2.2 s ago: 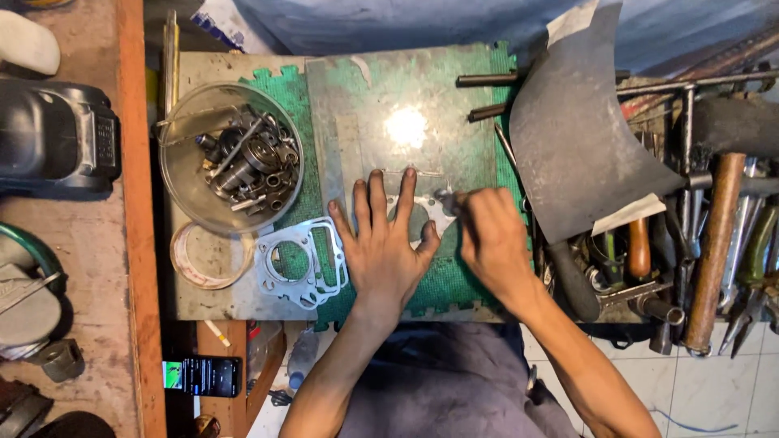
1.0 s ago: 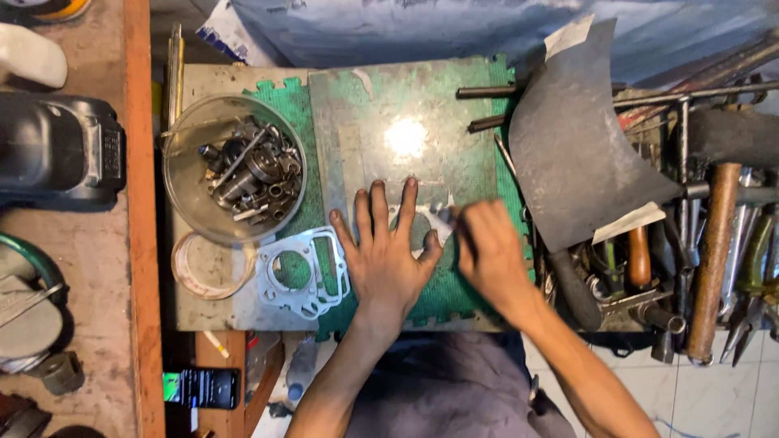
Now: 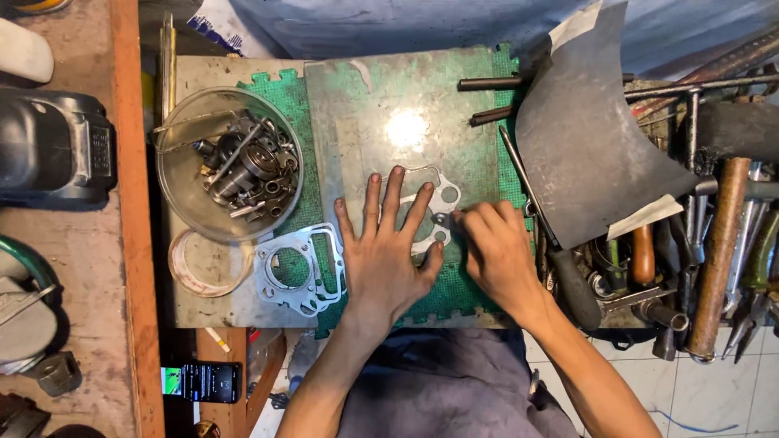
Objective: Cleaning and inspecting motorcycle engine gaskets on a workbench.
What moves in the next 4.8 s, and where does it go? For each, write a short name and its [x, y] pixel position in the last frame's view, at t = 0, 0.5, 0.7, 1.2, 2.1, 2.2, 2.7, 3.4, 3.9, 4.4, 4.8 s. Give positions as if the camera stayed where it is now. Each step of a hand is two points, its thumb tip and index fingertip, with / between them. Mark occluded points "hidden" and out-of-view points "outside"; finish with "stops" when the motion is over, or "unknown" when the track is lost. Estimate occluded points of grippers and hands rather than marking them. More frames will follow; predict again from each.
small ring-ended metal scraper: [455, 224] [457, 221] [456, 219] [455, 248] [457, 215] [459, 229] [451, 235] [485, 201] [469, 215] stops
right hand: [470, 235]/[458, 216] [470, 231]/[459, 212] [471, 245]/[453, 220] [471, 260]/[454, 243] [472, 229]/[460, 213] [473, 234]/[460, 219] [468, 239]/[453, 220] [487, 204]/[487, 194] [461, 218]/[470, 218] [461, 208]/[475, 218] [461, 205]/[472, 213]

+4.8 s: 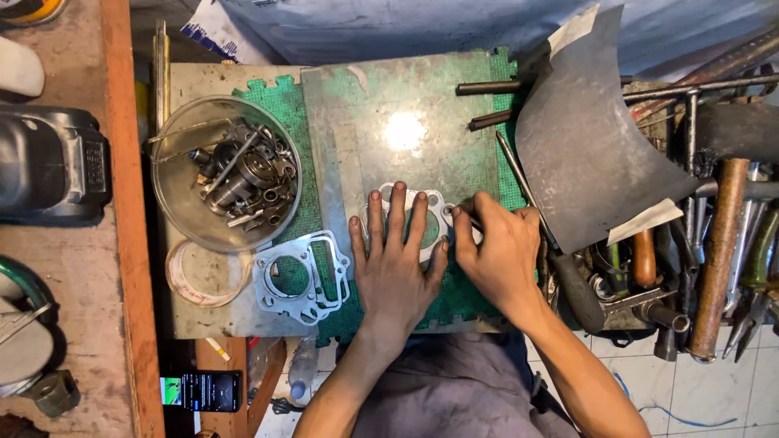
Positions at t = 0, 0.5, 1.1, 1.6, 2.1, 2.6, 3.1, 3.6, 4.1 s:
small ring-ended metal scraper: [465, 218] [469, 210] [464, 207] [468, 243] [461, 241] [466, 235] [461, 244] [461, 229] [456, 224]
left hand: [443, 242]/[421, 194] [443, 245]/[422, 195] [444, 245]/[425, 194] [424, 248]/[436, 197] [436, 248]/[438, 198] [435, 249]/[435, 198] [425, 254]/[423, 190] [437, 247]/[425, 191] [426, 249]/[430, 189]
right hand: [459, 212]/[470, 220] [458, 204]/[468, 208] [452, 199]/[462, 202] [462, 263]/[456, 235] [458, 259]/[453, 233] [463, 251]/[458, 224] [459, 250]/[456, 225] [457, 238]/[455, 216] [451, 241]/[448, 215]

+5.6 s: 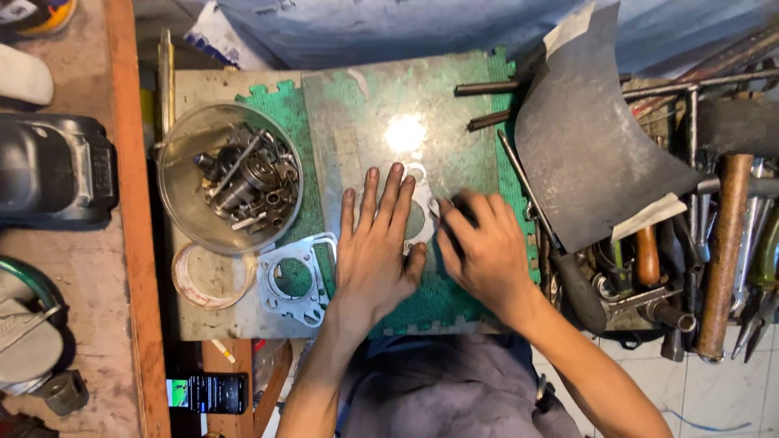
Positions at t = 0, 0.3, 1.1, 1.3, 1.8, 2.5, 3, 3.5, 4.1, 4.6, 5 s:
small ring-ended metal scraper: [449, 217] [449, 217] [437, 203] [437, 202] [438, 207] [448, 217] [418, 211] [417, 209] [427, 194] [441, 195] [446, 228]
left hand: [419, 248]/[406, 175] [419, 247]/[407, 175] [415, 248]/[406, 175] [417, 247]/[405, 174] [421, 250]/[398, 176] [404, 233]/[394, 180] [410, 244]/[378, 175] [410, 251]/[378, 170] [407, 252]/[380, 170] [406, 258]/[382, 177] [423, 243]/[411, 192]
right hand: [439, 227]/[440, 200] [437, 226]/[439, 201] [432, 216]/[431, 190] [431, 215]/[431, 193] [433, 212]/[438, 198] [441, 230]/[440, 208] [414, 211]/[412, 190] [412, 213]/[411, 195] [419, 207]/[423, 200] [435, 201]/[437, 186] [442, 240]/[439, 219]

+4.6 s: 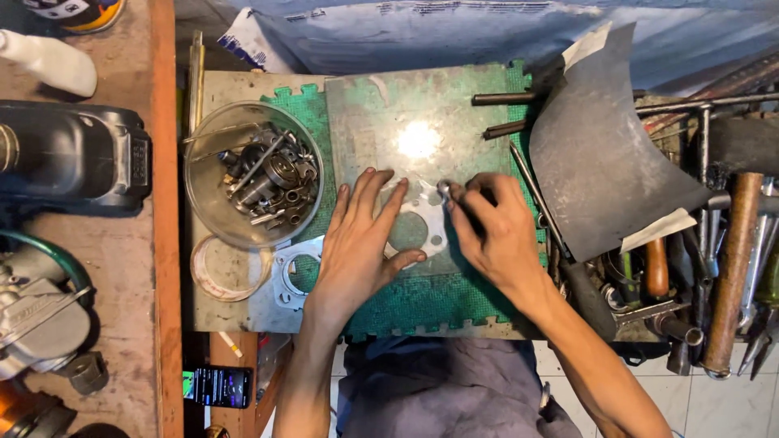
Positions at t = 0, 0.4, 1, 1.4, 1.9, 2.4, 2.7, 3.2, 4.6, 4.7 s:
thin silver engine gasket: [407, 219] [414, 217] [414, 217] [414, 214] [418, 214] [417, 215] [415, 209] stops
small ring-ended metal scraper: [459, 200] [463, 232] [462, 225] [464, 224] [469, 223] [477, 218] [472, 209] [461, 204] [454, 214] [459, 221]
left hand: [422, 260]/[403, 180] [439, 246]/[430, 196] [437, 252]/[443, 193] [428, 248]/[444, 191] [430, 249]/[448, 190] [409, 261]/[444, 210] [422, 243]/[444, 200] [423, 246]/[445, 175] stops
right hand: [454, 205]/[456, 191] [458, 244]/[456, 223] [457, 232]/[459, 217] [461, 233]/[460, 216] [460, 230]/[462, 214] [468, 223]/[472, 208] [476, 224]/[473, 201] [464, 203]/[465, 191] [460, 217]/[469, 212] [464, 220]/[472, 215]

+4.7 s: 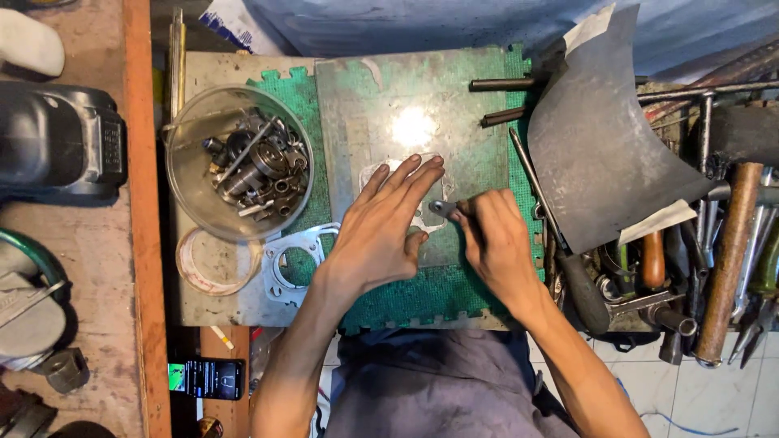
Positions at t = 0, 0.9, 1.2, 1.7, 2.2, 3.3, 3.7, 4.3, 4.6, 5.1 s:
thin silver engine gasket: [403, 197] [401, 194] [400, 194] [400, 194] [402, 196] [390, 193] [434, 233] [480, 192] [555, 211] [549, 242]
small ring-ended metal scraper: [452, 213] [461, 220] [461, 224] [457, 234] [460, 235] [507, 207] [535, 210] [517, 217] [509, 220] [509, 220]
left hand: [414, 238]/[437, 165] [420, 234]/[446, 183] [418, 235]/[445, 184] [419, 236]/[444, 184] [418, 237]/[447, 185] [428, 258]/[409, 203] [432, 300]/[444, 269] [377, 230]/[376, 222] [476, 248]/[478, 218] [460, 252]/[472, 234]
right hand: [457, 212]/[466, 207] [456, 222]/[465, 216] [463, 219]/[472, 213] [451, 230]/[462, 227] [453, 231]/[462, 226] [514, 219]/[519, 203] [526, 229]/[533, 216] [522, 235]/[529, 219] [540, 268]/[557, 272] [518, 297]/[544, 265]

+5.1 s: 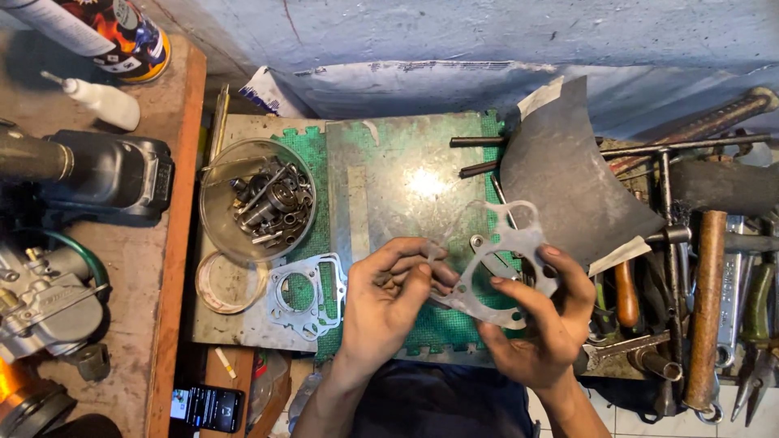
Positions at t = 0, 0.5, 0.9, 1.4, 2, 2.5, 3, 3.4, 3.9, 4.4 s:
thin silver engine gasket: [499, 262] [495, 264] [472, 272] [432, 265] [539, 248] [461, 255] [481, 241] [466, 244] [448, 238] [426, 237]
shiny metal head gasket: [307, 294] [307, 294] [307, 294] [307, 294] [307, 294] [313, 301] [346, 260] [407, 241] [416, 239] [421, 237]
left hand: [425, 266]/[437, 253] [427, 276]/[436, 262] [419, 255]/[427, 248] [372, 263]/[380, 266] [304, 311]/[305, 323] [288, 299]/[297, 252] [318, 260]/[326, 238] [349, 241]/[377, 228] [363, 244]/[386, 225] [363, 242]/[389, 231]
right hand: [478, 311]/[497, 282] [479, 302]/[495, 284] [464, 313]/[477, 295] [481, 271]/[474, 258] [575, 241]/[570, 240] [507, 254]/[492, 237] [527, 248]/[518, 228] [507, 264]/[513, 249] [468, 274]/[487, 263] [446, 283]/[471, 252]

